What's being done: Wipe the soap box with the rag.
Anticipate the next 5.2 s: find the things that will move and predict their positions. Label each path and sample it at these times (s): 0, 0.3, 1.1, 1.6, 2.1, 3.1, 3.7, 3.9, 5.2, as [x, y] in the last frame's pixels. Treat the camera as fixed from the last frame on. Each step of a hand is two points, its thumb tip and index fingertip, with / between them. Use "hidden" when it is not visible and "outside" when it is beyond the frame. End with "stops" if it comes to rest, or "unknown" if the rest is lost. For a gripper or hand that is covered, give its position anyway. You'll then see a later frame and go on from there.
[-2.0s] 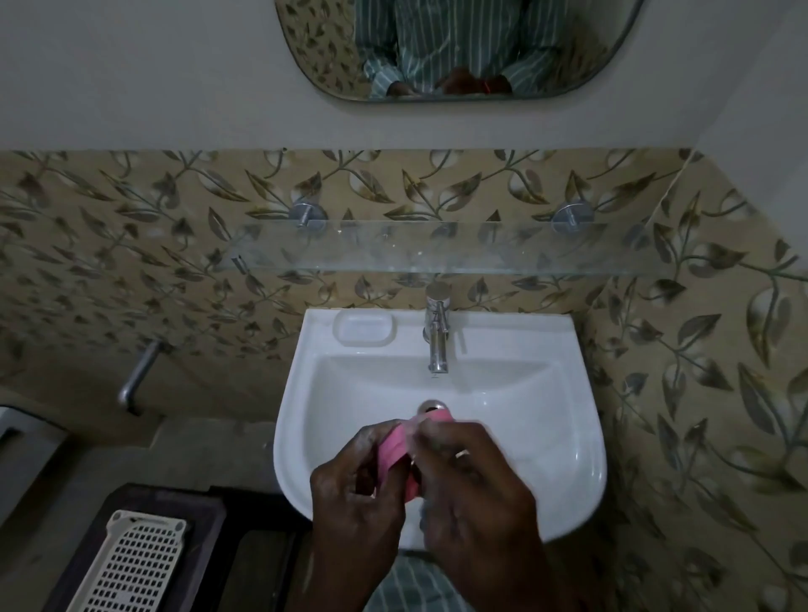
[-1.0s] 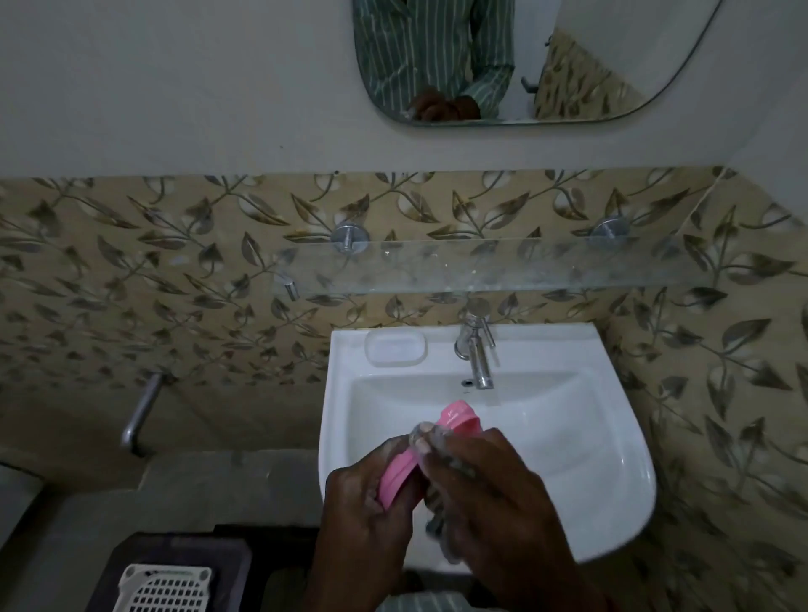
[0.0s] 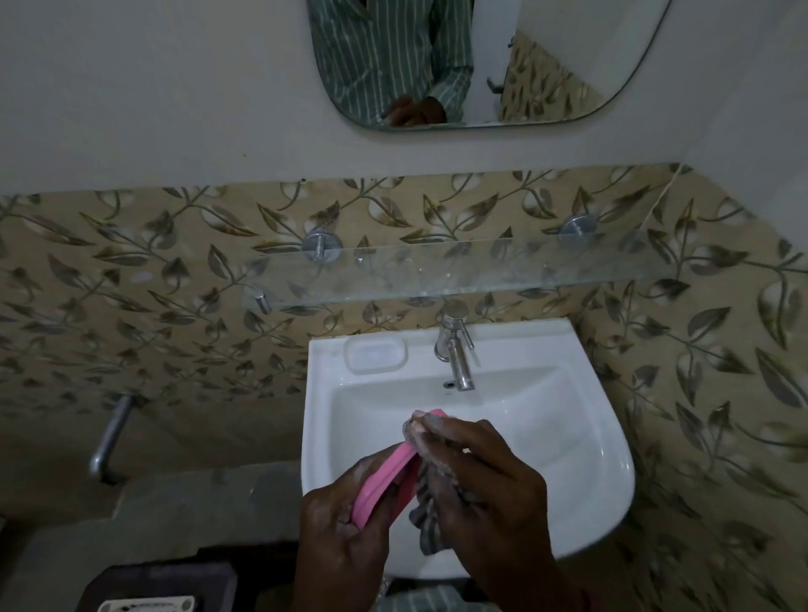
pink soap box: [389, 474] [394, 465] [412, 439] [448, 450] [432, 443] [400, 437] [405, 450] [404, 449] [408, 455]
checkered rag: [433, 498] [444, 508] [438, 512] [477, 547] [509, 527] [421, 506] [437, 478] [445, 422] [441, 416]
left hand: [414, 483]/[416, 442] [395, 476]/[398, 433] [424, 456]/[418, 423] [493, 509]/[436, 393] [483, 473]/[413, 391] [373, 389]/[423, 401] [378, 401]/[416, 382] [375, 402]/[405, 377] [401, 405]/[407, 391]
right hand: [434, 453]/[427, 422] [445, 441]/[449, 409] [432, 443]/[428, 424] [440, 481]/[423, 471] [471, 463]/[473, 459] [418, 493]/[394, 479] [425, 459]/[423, 446] [437, 436]/[436, 423] [439, 411]/[438, 407]

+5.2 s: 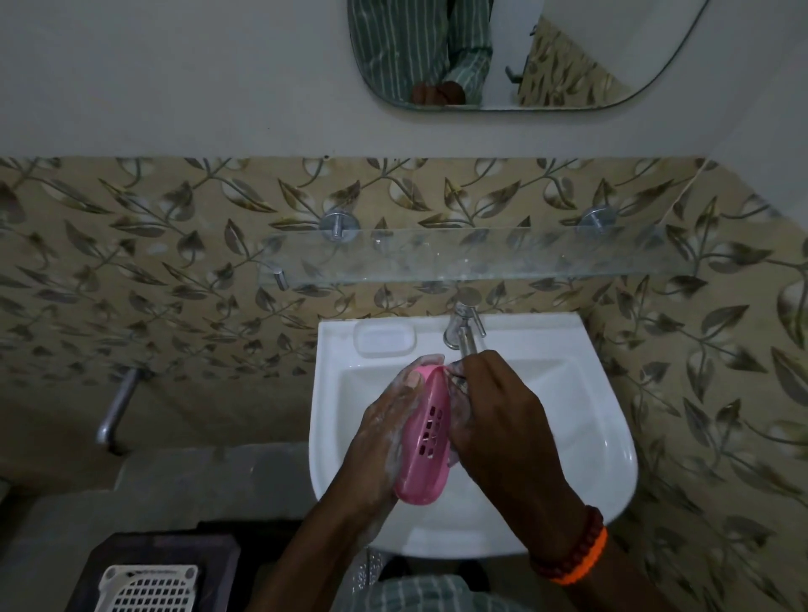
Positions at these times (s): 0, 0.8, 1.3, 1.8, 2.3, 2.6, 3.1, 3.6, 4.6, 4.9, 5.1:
pink soap box: [425, 433] [423, 437] [414, 450] [409, 458] [401, 467] [404, 469] [411, 447] [417, 421] [414, 405] [430, 413] [417, 422]
checkered rag: [458, 397] [472, 410] [442, 445] [434, 456] [454, 457] [451, 474] [434, 441] [411, 470] [418, 481] [416, 472] [424, 453]
left hand: [422, 383]/[424, 371] [411, 381]/[432, 362] [402, 388]/[436, 375] [405, 385]/[442, 384] [408, 389]/[444, 407] [413, 393]/[447, 405] [411, 374]/[448, 385] [410, 371]/[444, 377] [392, 349]/[424, 345] [418, 358]/[454, 376] [414, 361]/[452, 379]
right hand: [456, 392]/[456, 388] [458, 402]/[456, 386] [431, 430]/[415, 408] [435, 449]/[420, 418] [443, 436]/[433, 404] [425, 469]/[423, 420] [431, 432]/[420, 406] [402, 474]/[390, 447] [391, 473]/[369, 463] [436, 499]/[405, 470] [445, 462]/[410, 442]

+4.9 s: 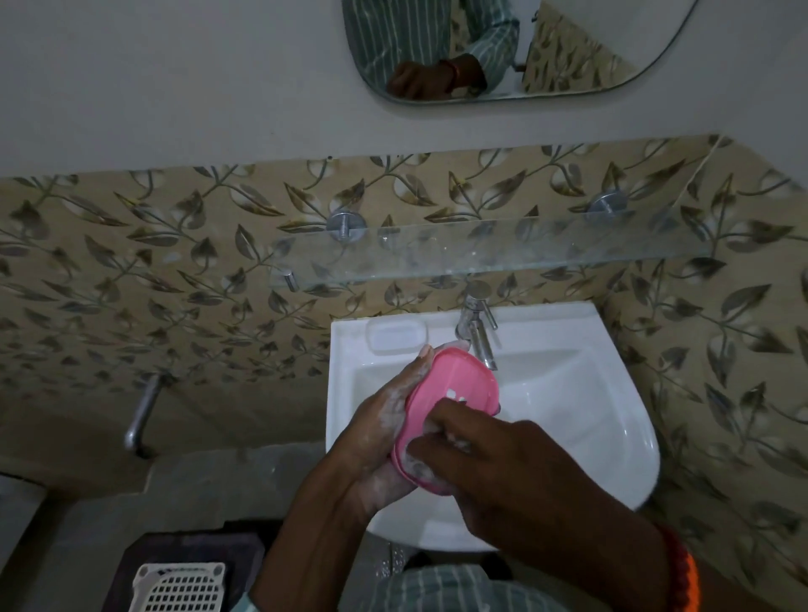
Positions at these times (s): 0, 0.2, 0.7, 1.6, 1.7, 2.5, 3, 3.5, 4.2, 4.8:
pink soap box: [442, 406] [429, 415] [438, 408] [413, 392] [415, 393] [442, 400] [429, 394] [425, 387] [416, 387] [430, 418]
checkered rag: [429, 464] [436, 446] [416, 473] [443, 492] [435, 498] [435, 485] [439, 462] [469, 449] [446, 465] [462, 395]
left hand: [427, 352]/[465, 368] [424, 355]/[463, 371] [424, 346]/[460, 350] [386, 338]/[426, 329] [385, 345]/[425, 338] [428, 358]/[452, 347] [407, 346]/[467, 374] [382, 330]/[430, 314] [362, 337]/[425, 334] [395, 370]/[438, 375]
right hand: [451, 491]/[418, 462] [458, 453]/[422, 435] [428, 490]/[393, 475] [433, 459]/[409, 460] [416, 465]/[398, 465] [404, 480]/[406, 448] [414, 435]/[435, 432] [450, 430]/[459, 444] [421, 450]/[440, 449] [461, 366]/[473, 365]

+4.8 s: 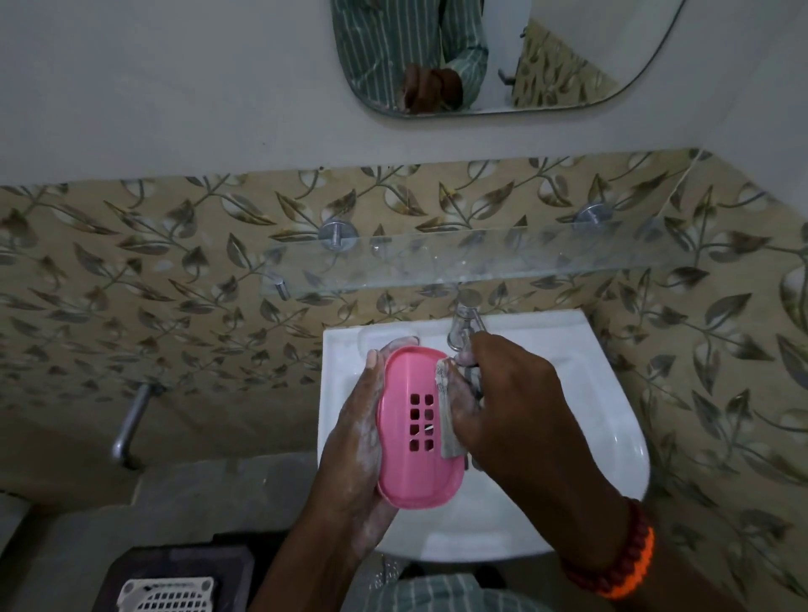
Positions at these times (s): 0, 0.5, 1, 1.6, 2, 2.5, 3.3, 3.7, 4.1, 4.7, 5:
pink soap box: [420, 427] [425, 463] [422, 397] [401, 396] [404, 427] [402, 410] [416, 413] [422, 428] [439, 449] [427, 442] [424, 445]
checkered rag: [452, 404] [433, 405] [419, 459] [395, 500] [443, 411] [501, 504] [488, 496] [473, 443] [490, 398] [484, 412] [488, 405]
left hand: [386, 379]/[428, 384] [413, 370]/[458, 382] [410, 365]/[445, 390] [349, 359]/[424, 368] [379, 387]/[423, 376] [368, 370]/[425, 363] [401, 370]/[445, 370] [365, 379]/[449, 383] [404, 409]/[461, 401] [378, 381]/[444, 387] [393, 379]/[449, 375]
right hand: [451, 375]/[462, 374] [432, 402]/[428, 397] [391, 497]/[363, 478] [384, 501]/[365, 461] [425, 407]/[429, 374] [478, 430]/[476, 431] [443, 481]/[457, 465] [439, 455]/[451, 433] [455, 381]/[475, 372] [451, 388]/[476, 383] [451, 383]/[476, 386]

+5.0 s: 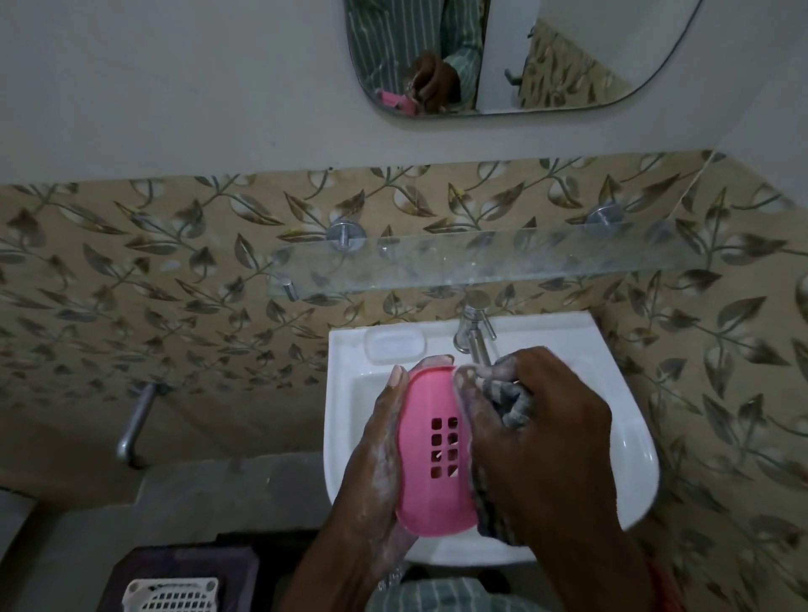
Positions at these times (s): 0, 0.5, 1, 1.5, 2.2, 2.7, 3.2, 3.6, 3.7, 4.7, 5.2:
pink soap box: [437, 450] [441, 450] [426, 456] [424, 464] [430, 445] [406, 412] [423, 465] [437, 422] [439, 414] [429, 404] [431, 402]
checkered rag: [501, 410] [480, 423] [435, 437] [449, 412] [487, 416] [509, 499] [484, 477] [416, 508] [416, 492] [427, 458] [426, 469]
left hand: [405, 383]/[460, 378] [414, 383]/[481, 392] [411, 373]/[473, 389] [420, 379]/[473, 392] [395, 353]/[456, 384] [362, 351]/[448, 370] [407, 358]/[479, 392] [411, 364]/[454, 360] [409, 362]/[462, 364] [379, 345]/[454, 376] [397, 342]/[458, 375]
right hand: [463, 387]/[490, 390] [462, 419]/[460, 373] [430, 503]/[407, 445] [446, 418]/[442, 386] [491, 446]/[475, 402] [494, 429]/[508, 423] [455, 448]/[457, 422] [392, 509]/[380, 469] [393, 503]/[379, 465] [402, 469]/[397, 435] [416, 495]/[400, 451]

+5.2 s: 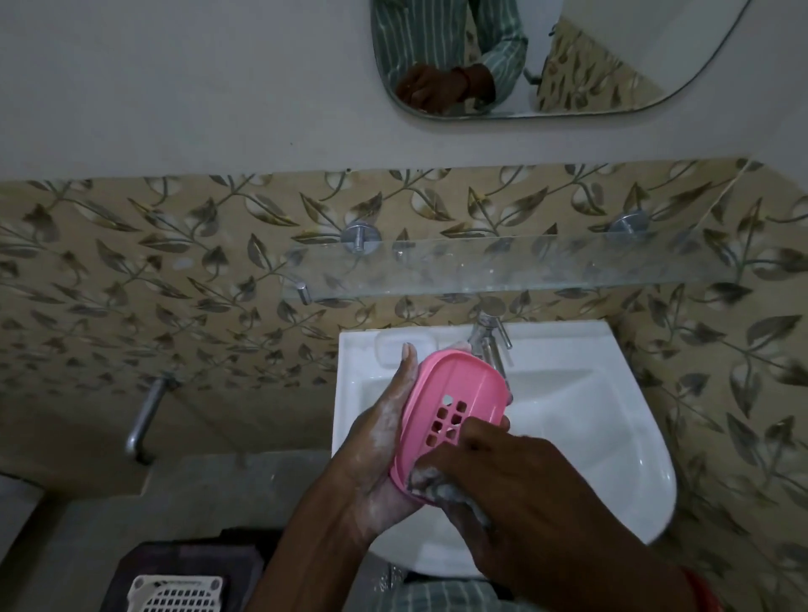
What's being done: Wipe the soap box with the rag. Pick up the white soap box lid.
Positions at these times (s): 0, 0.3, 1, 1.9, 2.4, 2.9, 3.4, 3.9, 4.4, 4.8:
pink soap box: [448, 416] [448, 435] [438, 439] [450, 438] [452, 437] [415, 415] [367, 425] [347, 443] [350, 444] [472, 504]
checkered rag: [444, 491] [434, 472] [485, 443] [453, 465] [452, 467] [485, 522] [483, 520] [438, 402] [477, 427] [515, 497]
white soap box lid: [401, 346] [401, 346] [401, 346] [401, 346] [401, 346] [401, 346] [401, 346] [401, 346] [404, 369] [431, 463]
left hand: [414, 353]/[476, 389] [435, 355]/[477, 399] [424, 356]/[459, 369] [394, 346]/[483, 387] [394, 347]/[480, 377] [362, 365]/[407, 361] [319, 381]/[344, 361] [331, 406]/[322, 377] [330, 393]/[353, 406] [416, 383]/[456, 402]
right hand: [433, 517]/[418, 471] [450, 508]/[430, 489] [497, 482]/[481, 435] [438, 451]/[432, 404] [445, 459]/[436, 419] [474, 447]/[471, 422] [465, 449]/[458, 442] [422, 345]/[438, 364] [435, 372]/[444, 390] [447, 412]/[471, 424]

